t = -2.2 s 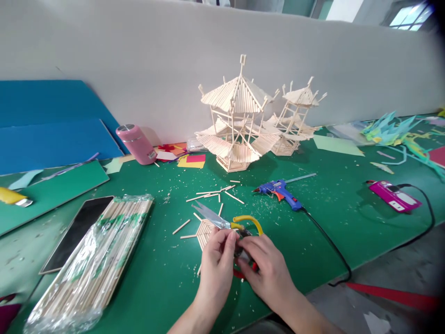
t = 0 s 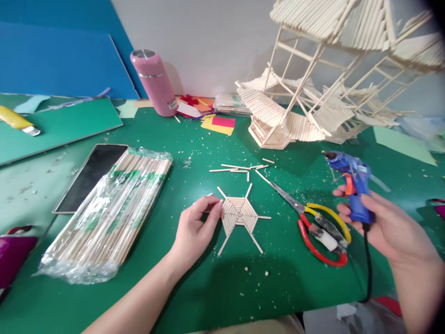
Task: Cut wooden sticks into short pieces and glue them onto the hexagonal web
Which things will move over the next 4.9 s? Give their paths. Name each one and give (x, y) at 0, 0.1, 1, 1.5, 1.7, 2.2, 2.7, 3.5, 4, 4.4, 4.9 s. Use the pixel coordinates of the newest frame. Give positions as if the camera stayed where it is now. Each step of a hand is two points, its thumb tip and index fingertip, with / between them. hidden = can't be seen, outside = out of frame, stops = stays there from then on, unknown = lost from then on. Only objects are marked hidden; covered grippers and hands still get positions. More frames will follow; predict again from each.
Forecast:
blue hot glue gun: (346, 180) (351, 179) (303, 245) (295, 242) (294, 242) (295, 242) (294, 242) (293, 241) (301, 242) (297, 241) (303, 241)
left hand: (222, 206)/(223, 208) (223, 207)/(225, 209) (231, 217)/(236, 217) stops

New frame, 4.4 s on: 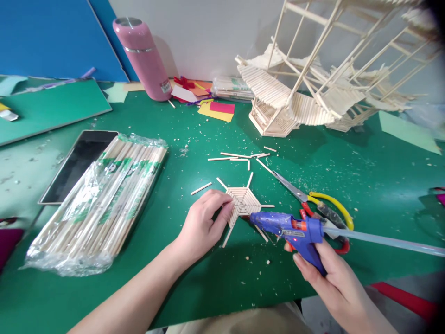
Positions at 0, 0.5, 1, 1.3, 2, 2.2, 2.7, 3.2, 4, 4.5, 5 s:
blue hot glue gun: (300, 230) (306, 229) (303, 229) (306, 229) (308, 228) (308, 228) (310, 228) (312, 228) (310, 228) (337, 205) (327, 175)
right hand: (299, 261)/(291, 235) (305, 259)/(297, 239) (302, 261)/(295, 234) (305, 260)/(297, 238) (308, 258)/(299, 236) (307, 257)/(299, 236) (310, 255)/(300, 237) (312, 256)/(302, 235) (311, 257)/(302, 233) (329, 230)/(325, 225) (332, 187)/(336, 175)

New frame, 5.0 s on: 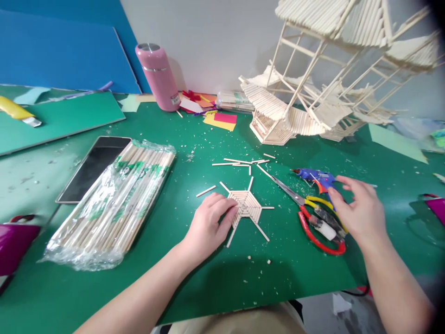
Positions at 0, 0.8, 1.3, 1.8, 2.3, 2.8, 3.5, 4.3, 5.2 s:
left hand: (236, 209)/(239, 209) (239, 213)/(244, 209) (236, 210)/(240, 211) (237, 209)/(240, 212) (237, 210)/(240, 211) (241, 219)/(247, 221) (242, 222)/(245, 223) (236, 214)/(245, 219) (239, 215)/(248, 216)
right hand: (326, 190)/(330, 180) (259, 214)/(254, 212) (257, 219)/(250, 218) (255, 220)/(248, 218) (255, 220)/(248, 211) (256, 220)/(255, 212) (256, 220)/(255, 211) (250, 218)/(254, 211) (251, 217)/(254, 210)

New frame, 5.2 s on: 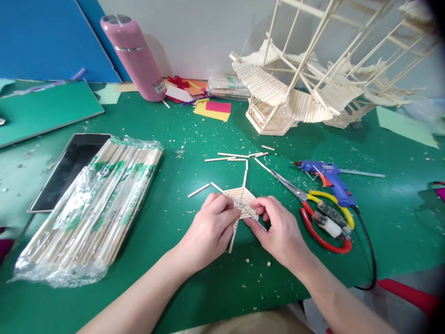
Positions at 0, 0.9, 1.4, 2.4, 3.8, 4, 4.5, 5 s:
thin wooden stick: (199, 190) (199, 190) (199, 190) (199, 190) hidden (250, 210) (243, 212) (240, 211)
left hand: (235, 217)/(245, 217) (235, 218)/(248, 217) (235, 218)/(250, 215) (250, 215)/(248, 214) (234, 213)/(235, 218) (251, 218)/(253, 222) (242, 218)/(244, 221) (232, 209)/(234, 213)
right hand: (249, 218)/(252, 210) (251, 218)/(251, 208) (257, 218)/(257, 211) (291, 214)/(291, 201) (268, 220)/(262, 205) (265, 220)/(256, 217) (256, 216)/(248, 215) (257, 214)/(250, 216)

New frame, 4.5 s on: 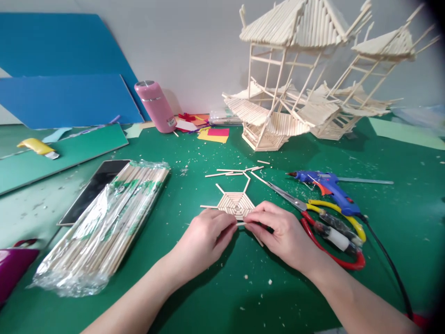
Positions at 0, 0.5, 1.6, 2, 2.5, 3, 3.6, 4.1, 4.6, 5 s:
left hand: (236, 226)/(240, 230) (228, 219)/(231, 223) (231, 223)/(231, 227) (232, 222)/(231, 225) stops
right hand: (250, 224)/(243, 224) (253, 224)/(247, 226) (257, 225)/(253, 230) (256, 224)/(252, 229) stops

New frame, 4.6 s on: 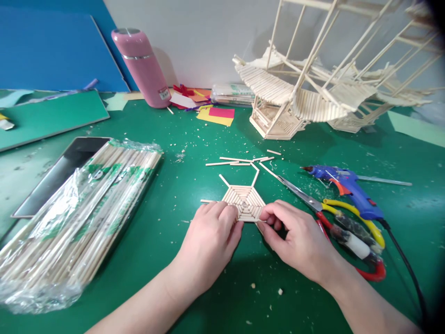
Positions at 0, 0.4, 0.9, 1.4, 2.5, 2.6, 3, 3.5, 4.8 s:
red and yellow handled scissors: (328, 213) (328, 213) (328, 213) (328, 213) (327, 215) (327, 223) (304, 246) (287, 251) (294, 263)
thin wooden stick: (249, 220) (249, 220) (257, 223) hidden (244, 216) (243, 215) (244, 215) (245, 226) (250, 256)
left hand: (241, 220)/(237, 226) (241, 220)/(236, 226) (255, 223)/(254, 224) (257, 224)/(257, 228) (245, 220)/(239, 230) (243, 219)/(237, 229) (242, 224)/(239, 232) (247, 236)/(243, 231) (248, 278)/(245, 272)
right hand: (265, 224)/(263, 227) (265, 223)/(264, 229) (265, 223)/(266, 232) (268, 225)/(269, 233) (346, 240)/(346, 223) (337, 246)/(337, 224) (302, 285)/(302, 237) (289, 288)/(292, 240) (304, 298)/(289, 255)

